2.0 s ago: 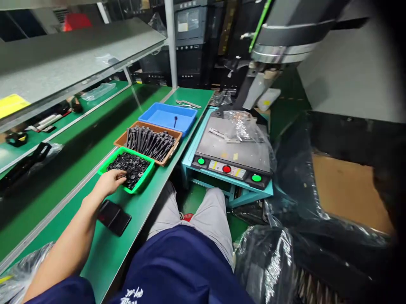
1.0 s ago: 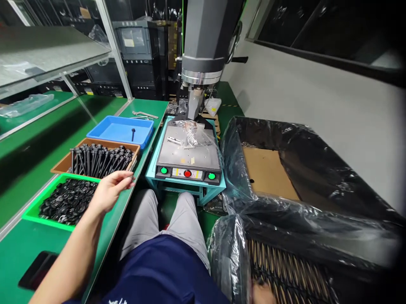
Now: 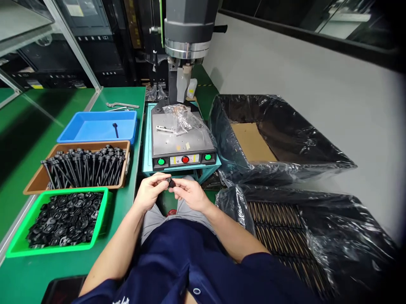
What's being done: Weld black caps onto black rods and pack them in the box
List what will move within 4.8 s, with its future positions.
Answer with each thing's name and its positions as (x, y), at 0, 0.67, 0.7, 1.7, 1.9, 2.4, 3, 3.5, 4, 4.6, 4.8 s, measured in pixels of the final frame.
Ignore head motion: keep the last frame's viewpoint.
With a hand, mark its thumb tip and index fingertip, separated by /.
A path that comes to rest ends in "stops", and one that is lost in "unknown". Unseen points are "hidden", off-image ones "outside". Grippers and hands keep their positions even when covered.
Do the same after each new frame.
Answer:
clear plastic film: (183, 119) (183, 119) (183, 119) (180, 120) (179, 120) (181, 116) (177, 116) (176, 117) (180, 119) (201, 111) (201, 116)
round black cap: (170, 182) (173, 181) (174, 181) (185, 148) (183, 131) hidden hidden hidden hidden (180, 108) (180, 108)
black plastic rod: (176, 187) (184, 199) (184, 197) (191, 157) (187, 144) (181, 119) stops
left hand: (168, 183)/(171, 177) (171, 181)/(174, 176) (172, 180)/(175, 175) (174, 123)/(170, 124) (175, 117)/(172, 121) (173, 112)/(170, 113) (170, 105)/(168, 105) (171, 109)/(168, 110) (173, 115)/(164, 111) (187, 119)/(172, 109) (187, 121)/(171, 112)
right hand: (173, 189)/(167, 182) (173, 186)/(171, 182) (174, 186)/(172, 181) (184, 140)/(183, 141) (182, 130)/(182, 130) (182, 111)/(183, 107) unknown

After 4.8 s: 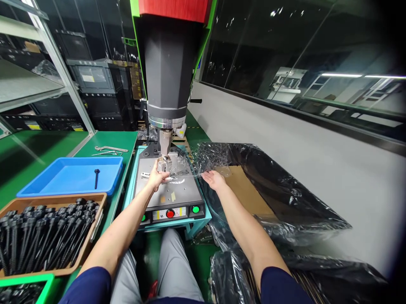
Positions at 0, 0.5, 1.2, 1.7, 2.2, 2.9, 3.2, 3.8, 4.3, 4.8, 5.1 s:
clear plastic film: (187, 164) (183, 169) (183, 171) (182, 170) (182, 170) (184, 171) stops
left hand: (171, 173)/(157, 161) (169, 174)/(156, 166) (163, 157)/(159, 162) (160, 159)/(157, 162) (159, 160)/(157, 163) (141, 216)/(131, 208) (140, 215)/(131, 207) (141, 217)/(132, 209) (149, 187)/(145, 181) (165, 174)/(162, 174) (163, 167)/(158, 160)
right hand: (212, 172)/(210, 170) (211, 174)/(209, 174) (206, 184)/(202, 185) (206, 187)/(202, 189) (206, 188)/(203, 190) (197, 210)/(203, 201) (196, 210)/(203, 201) (195, 213)/(202, 203) (200, 206)/(202, 201) (173, 196)/(171, 191) (169, 170)/(170, 162)

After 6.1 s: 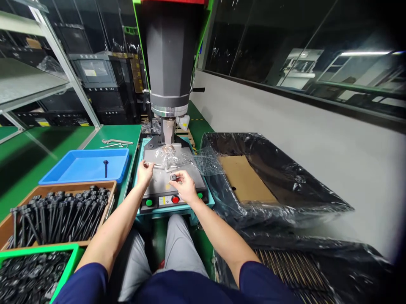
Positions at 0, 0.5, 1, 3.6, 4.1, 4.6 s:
round black cap: (173, 177) (160, 190) (113, 216) hidden hidden hidden
black plastic rod: (174, 182) (161, 197) (115, 224) hidden hidden hidden
round black cap: hidden hidden hidden hidden (31, 285) (107, 240)
right hand: (169, 182)/(173, 176) (155, 200)/(160, 189) (102, 237)/(107, 218) unknown

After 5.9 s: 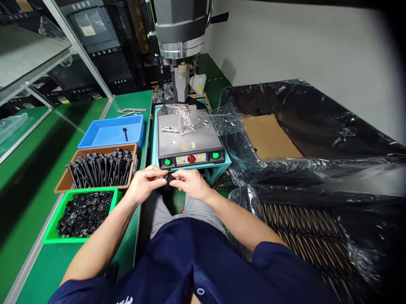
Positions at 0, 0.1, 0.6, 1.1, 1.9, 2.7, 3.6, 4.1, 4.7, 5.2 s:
clear plastic film: (199, 119) (199, 119) (199, 119) (199, 119) (199, 119) (188, 119) (179, 118) (182, 120) (185, 122) (186, 122)
round black cap: (169, 177) (170, 176) (176, 171) (177, 170) (186, 163) (189, 127) (183, 106) stops
black plastic rod: (174, 181) (175, 179) (178, 177) (179, 175) (187, 169) (187, 142) (183, 119) stops
left hand: (167, 182)/(168, 172) (168, 180)/(168, 171) (174, 176)/(172, 168) (175, 174)/(171, 168) (186, 173)/(187, 162) (177, 115)/(173, 117) (173, 111)/(164, 108) (176, 114)/(167, 110) (178, 123)/(169, 117) (179, 123)/(170, 118)
right hand: (170, 183)/(171, 182) (171, 182)/(172, 181) (176, 178)/(176, 177) (176, 177)/(176, 174) (183, 168)/(182, 161) (187, 128)/(186, 127) (180, 106)/(180, 106) (187, 108)/(188, 106) (194, 118)/(195, 113) (197, 120)/(200, 115)

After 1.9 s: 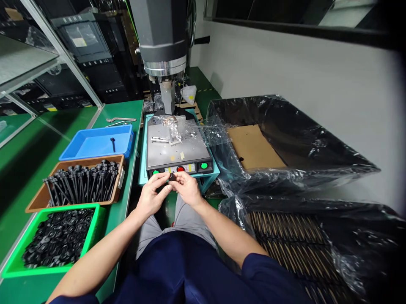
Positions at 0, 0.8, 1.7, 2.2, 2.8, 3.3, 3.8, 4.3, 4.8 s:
clear plastic film: (185, 131) (176, 131) (168, 129) (170, 131) (174, 133) stops
round black cap: (171, 177) (177, 139) (171, 118) stops
black plastic rod: (174, 182) (176, 154) (171, 131) stops
left hand: (171, 188)/(172, 177) (165, 127)/(161, 128) (160, 124)/(152, 119) (164, 127)/(156, 122) (166, 135)/(157, 128) (167, 135)/(159, 129) (167, 137)/(161, 134) (149, 162)/(141, 160) unknown
right hand: (169, 182)/(169, 175) (175, 140)/(174, 138) (168, 118)/(168, 118) (176, 120)/(176, 118) (182, 130)/(184, 124) (186, 132)/(188, 126) (188, 139)/(188, 138) (208, 161)/(209, 157) (207, 166)/(211, 160)

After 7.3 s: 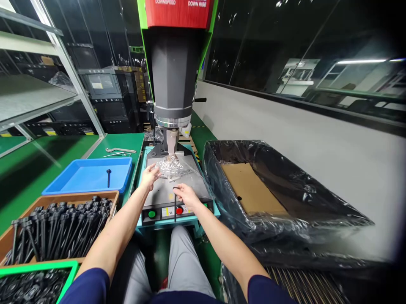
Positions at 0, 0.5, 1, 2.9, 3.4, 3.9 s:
round black cap: (176, 187) (174, 204) (158, 209) hidden hidden hidden
black plastic rod: (175, 205) (174, 208) (161, 214) hidden hidden hidden
round black cap: hidden hidden hidden hidden (39, 298) (123, 254)
left hand: (160, 166)/(156, 164) (170, 207)/(168, 197) (158, 226)/(161, 223) outside (45, 301)/(42, 297) (118, 259)/(118, 256)
right hand: (172, 189)/(174, 188) (167, 212)/(171, 203) (153, 221)/(154, 208) unknown

